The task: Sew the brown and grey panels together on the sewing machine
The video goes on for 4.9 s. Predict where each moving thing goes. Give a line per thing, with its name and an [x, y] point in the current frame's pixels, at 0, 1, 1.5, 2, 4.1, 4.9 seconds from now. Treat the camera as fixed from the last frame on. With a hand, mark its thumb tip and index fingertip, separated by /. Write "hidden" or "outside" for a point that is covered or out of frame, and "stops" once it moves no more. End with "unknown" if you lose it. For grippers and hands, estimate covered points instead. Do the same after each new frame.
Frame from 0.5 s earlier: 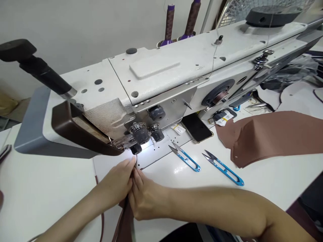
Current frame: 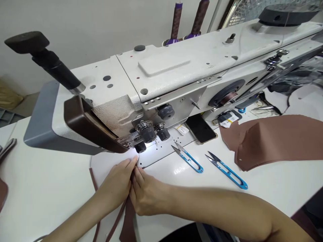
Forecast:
brown panel with pale backing and edge strip: [108, 180] [108, 179] [106, 171] [110, 166] [115, 168] [113, 161]
left hand: [127, 175]/[137, 157] [128, 162]/[133, 164] [129, 162]/[135, 158] [131, 162]/[136, 161] [133, 149]/[131, 152] [124, 155]/[126, 152]
right hand: [133, 191]/[131, 183] [138, 167]/[139, 166] [136, 174]/[134, 166] [133, 187]/[131, 173] [134, 176]/[126, 162] [133, 176]/[127, 167]

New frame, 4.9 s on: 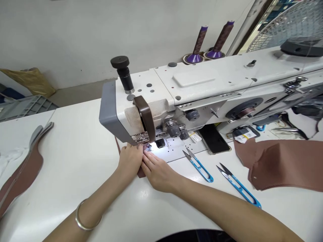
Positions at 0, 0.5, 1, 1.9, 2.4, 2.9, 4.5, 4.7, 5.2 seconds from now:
brown panel with pale backing and edge strip: [129, 153] [107, 143] [100, 166] [86, 210] [90, 208] [84, 217] [131, 208] [132, 217] [140, 210]
grey-backed brown strip: hidden outside outside outside outside hidden [104, 225] outside [114, 225]
left hand: [139, 151]/[140, 149] [103, 169]/[113, 161] unknown
right hand: [145, 171]/[140, 162] [148, 174]/[145, 174] [144, 182]/[134, 176] [118, 173]/[112, 175] [122, 171]/[107, 170] [112, 178]/[105, 172] [139, 177]/[139, 169] [142, 178]/[138, 168] [148, 175]/[145, 166]

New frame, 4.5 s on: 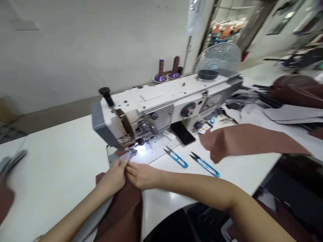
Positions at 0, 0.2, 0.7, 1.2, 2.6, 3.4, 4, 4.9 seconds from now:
brown panel with pale backing and edge strip: [124, 212] [125, 219] [131, 209] [134, 207] [126, 211] [130, 205] [132, 207] [132, 208]
grey-backed brown strip: [101, 208] [96, 226] [107, 212] [111, 208] [108, 199] [120, 198] [121, 200] [124, 180]
left hand: [120, 171]/[127, 159] [121, 173]/[126, 159] [127, 168]/[132, 156] [128, 167]/[132, 156] [115, 184]/[130, 164] [130, 172]/[135, 158] [131, 172]/[135, 159] [132, 174]/[137, 162]
right hand: [128, 180]/[127, 174] [130, 180]/[126, 173] [135, 175]/[132, 169] [137, 174]/[133, 168] [141, 189]/[137, 180] [138, 183]/[134, 175] [138, 180]/[136, 176] [140, 186]/[139, 184]

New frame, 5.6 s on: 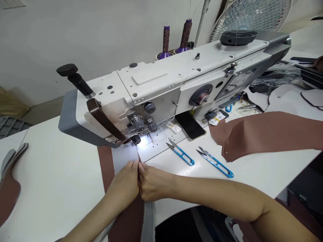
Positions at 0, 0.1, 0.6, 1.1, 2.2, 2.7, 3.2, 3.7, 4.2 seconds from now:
brown panel with pale backing and edge strip: [127, 208] [127, 207] [125, 203] [124, 199] [114, 184] [111, 178] [108, 167] [106, 162] [105, 162]
grey-backed brown strip: [121, 168] [121, 166] [120, 158] [120, 155] [122, 151] [123, 150] [131, 151] [133, 151] hidden
left hand: [133, 174]/[139, 165] [133, 170]/[139, 162] [131, 160]/[136, 160] [132, 157]/[137, 158] [130, 156]/[136, 154] [127, 161]/[134, 161] [129, 158]/[134, 159] [129, 153]/[133, 155] [125, 158]/[129, 160]
right hand: [141, 185]/[142, 184] [140, 183]/[140, 180] [139, 177]/[139, 174] [138, 173]/[139, 172] [136, 168]/[133, 161] [139, 176]/[135, 170] [138, 174]/[134, 168] [136, 171]/[132, 164] [132, 173]/[127, 161]

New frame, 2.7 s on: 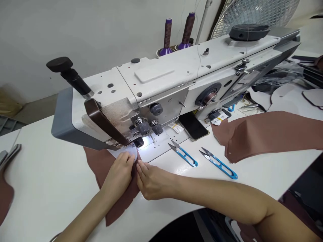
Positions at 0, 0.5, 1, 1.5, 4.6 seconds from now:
brown panel with pale backing and edge strip: [111, 182] [108, 170] [106, 164] [104, 164] hidden
grey-backed brown strip: [124, 152] [132, 152] [134, 153] hidden hidden
left hand: [128, 163]/[135, 163] [130, 160]/[135, 161] [130, 155]/[134, 156] [126, 159]/[130, 161] unknown
right hand: [140, 179]/[136, 172] [140, 177]/[135, 171] [138, 174]/[133, 167] [134, 175]/[128, 163] unknown

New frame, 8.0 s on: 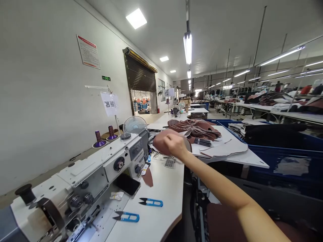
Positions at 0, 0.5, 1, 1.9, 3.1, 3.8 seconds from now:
brown panel with pale backing: [169, 143] outside hidden hidden outside outside

